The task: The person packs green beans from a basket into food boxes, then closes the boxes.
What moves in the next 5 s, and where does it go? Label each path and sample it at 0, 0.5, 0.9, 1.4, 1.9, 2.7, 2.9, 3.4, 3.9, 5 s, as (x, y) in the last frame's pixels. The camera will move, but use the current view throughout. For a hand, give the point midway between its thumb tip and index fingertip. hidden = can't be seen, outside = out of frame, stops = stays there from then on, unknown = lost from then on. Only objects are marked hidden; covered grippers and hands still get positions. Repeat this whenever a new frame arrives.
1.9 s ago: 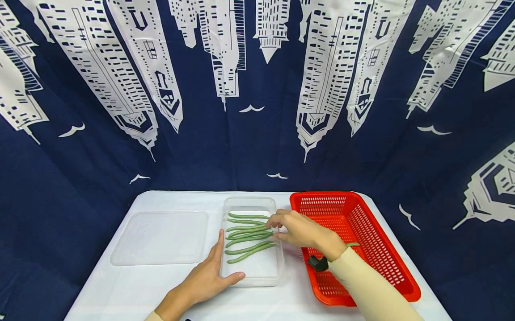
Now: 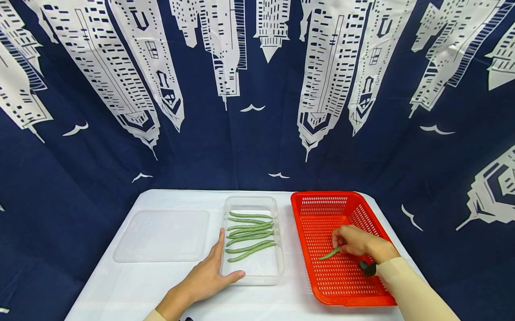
green bean: (334, 252) (331, 247) (325, 242) (322, 235) (317, 232) (263, 235) (252, 238) (245, 246) (247, 251) (250, 263)
right hand: (345, 250) (343, 246) (338, 243) (335, 233) (327, 230) (282, 235) (272, 237) (260, 244) (258, 248) (250, 246)

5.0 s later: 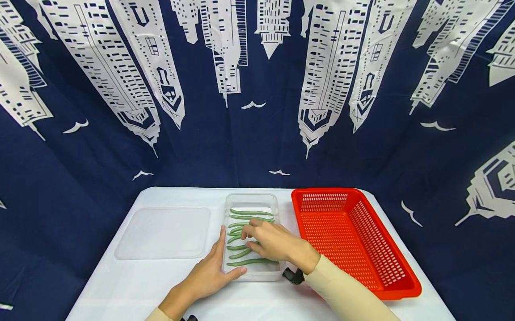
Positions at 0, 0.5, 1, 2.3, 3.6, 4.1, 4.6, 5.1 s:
translucent plastic box lid: (164, 233) (164, 233) (164, 233) (166, 233) (175, 188) (199, 185) (210, 196) (225, 201)
left hand: (240, 246) (232, 242) (178, 218) (148, 226) (140, 190) (158, 190) (175, 196) (188, 198)
right hand: (251, 243) (235, 228) (209, 226) (199, 229) (232, 178) (257, 174) (269, 179) (278, 187)

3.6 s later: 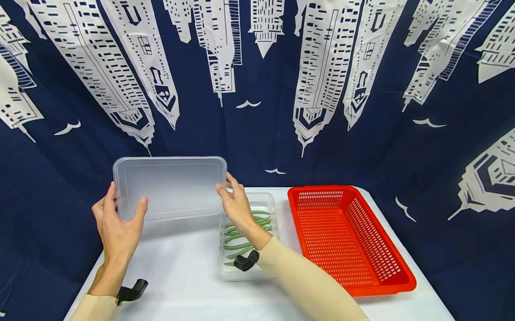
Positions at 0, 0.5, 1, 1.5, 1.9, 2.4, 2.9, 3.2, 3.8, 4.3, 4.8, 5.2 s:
translucent plastic box lid: (171, 188) (194, 185) (206, 196) (221, 201) (228, 205) (231, 218) (234, 216) (234, 206) (248, 218) (250, 226) stops
left hand: (135, 191) (153, 191) (170, 197) (184, 198) (194, 200) (204, 204) (205, 206) (202, 206) (222, 225) (226, 234) stops
right hand: (228, 178) (253, 173) (265, 178) (274, 186) (279, 187) (277, 186) (279, 191) (270, 210) (278, 230) (281, 239) stops

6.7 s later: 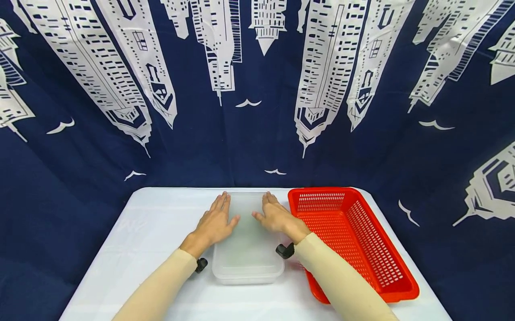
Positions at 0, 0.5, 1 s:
left hand: (239, 206) (241, 215) (243, 234)
right hand: (265, 204) (270, 211) (274, 236)

